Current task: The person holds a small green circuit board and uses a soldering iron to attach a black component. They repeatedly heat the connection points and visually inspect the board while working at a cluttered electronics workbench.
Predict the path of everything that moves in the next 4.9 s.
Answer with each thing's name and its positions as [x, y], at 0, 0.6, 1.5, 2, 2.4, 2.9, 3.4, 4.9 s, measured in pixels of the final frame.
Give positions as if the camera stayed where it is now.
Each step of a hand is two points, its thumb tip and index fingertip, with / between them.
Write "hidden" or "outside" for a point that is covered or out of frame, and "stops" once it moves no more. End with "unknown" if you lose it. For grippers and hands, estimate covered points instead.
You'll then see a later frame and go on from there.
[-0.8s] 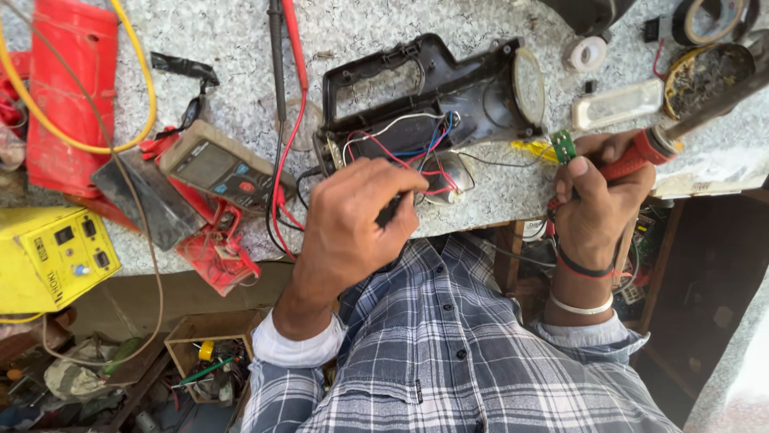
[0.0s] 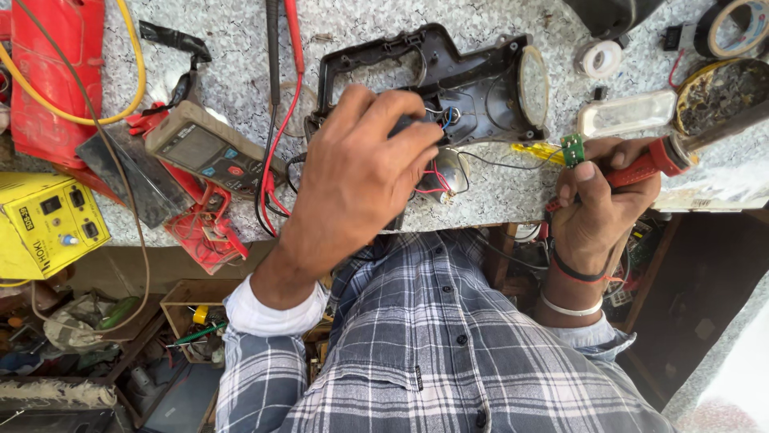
small green circuit board: [573, 150] [568, 138] [569, 119] [570, 122] [519, 99] [489, 94] [494, 94] [440, 120]
red-handled soldering iron: [669, 154] [665, 146] [668, 131] [668, 136] [646, 108] [611, 104] [618, 99] [584, 120]
left hand: [433, 156]/[432, 135] [446, 142]/[433, 129] unknown
right hand: [584, 166]/[616, 166] [581, 156]/[616, 157] [581, 143]/[614, 143] [581, 145]/[617, 143] [540, 126]/[581, 138] [513, 112]/[554, 123] [517, 109]/[557, 121] [481, 141]/[526, 141]

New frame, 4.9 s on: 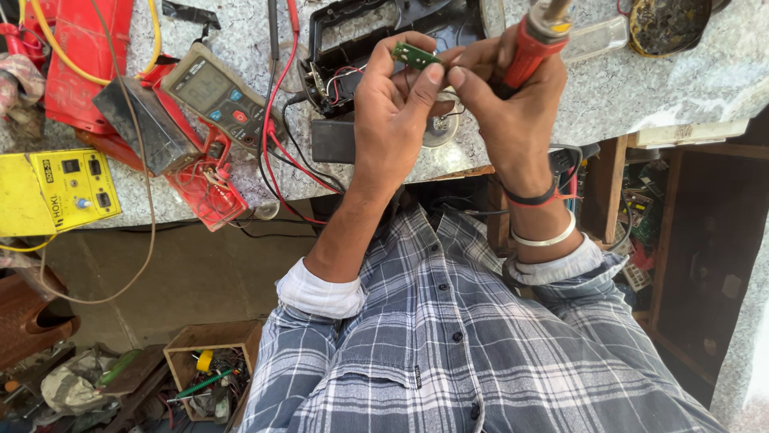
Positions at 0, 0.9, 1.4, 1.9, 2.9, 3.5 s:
small green circuit board: [418, 58] [415, 44] [422, 47] [436, 60] [440, 62] [449, 58]
red-handled soldering iron: [542, 32] [531, 47] [520, 63] [545, 46] [547, 39] [544, 58]
left hand: [437, 65]/[430, 43] [428, 53]/[435, 37] [418, 48]/[436, 31] [445, 69]/[445, 49] [449, 67]/[447, 57] [455, 67]/[452, 58]
right hand: [457, 73]/[496, 65] [451, 77]/[492, 82] [442, 82]/[466, 79] [460, 58]/[501, 75] [468, 59]/[507, 66] [472, 53]/[493, 48]

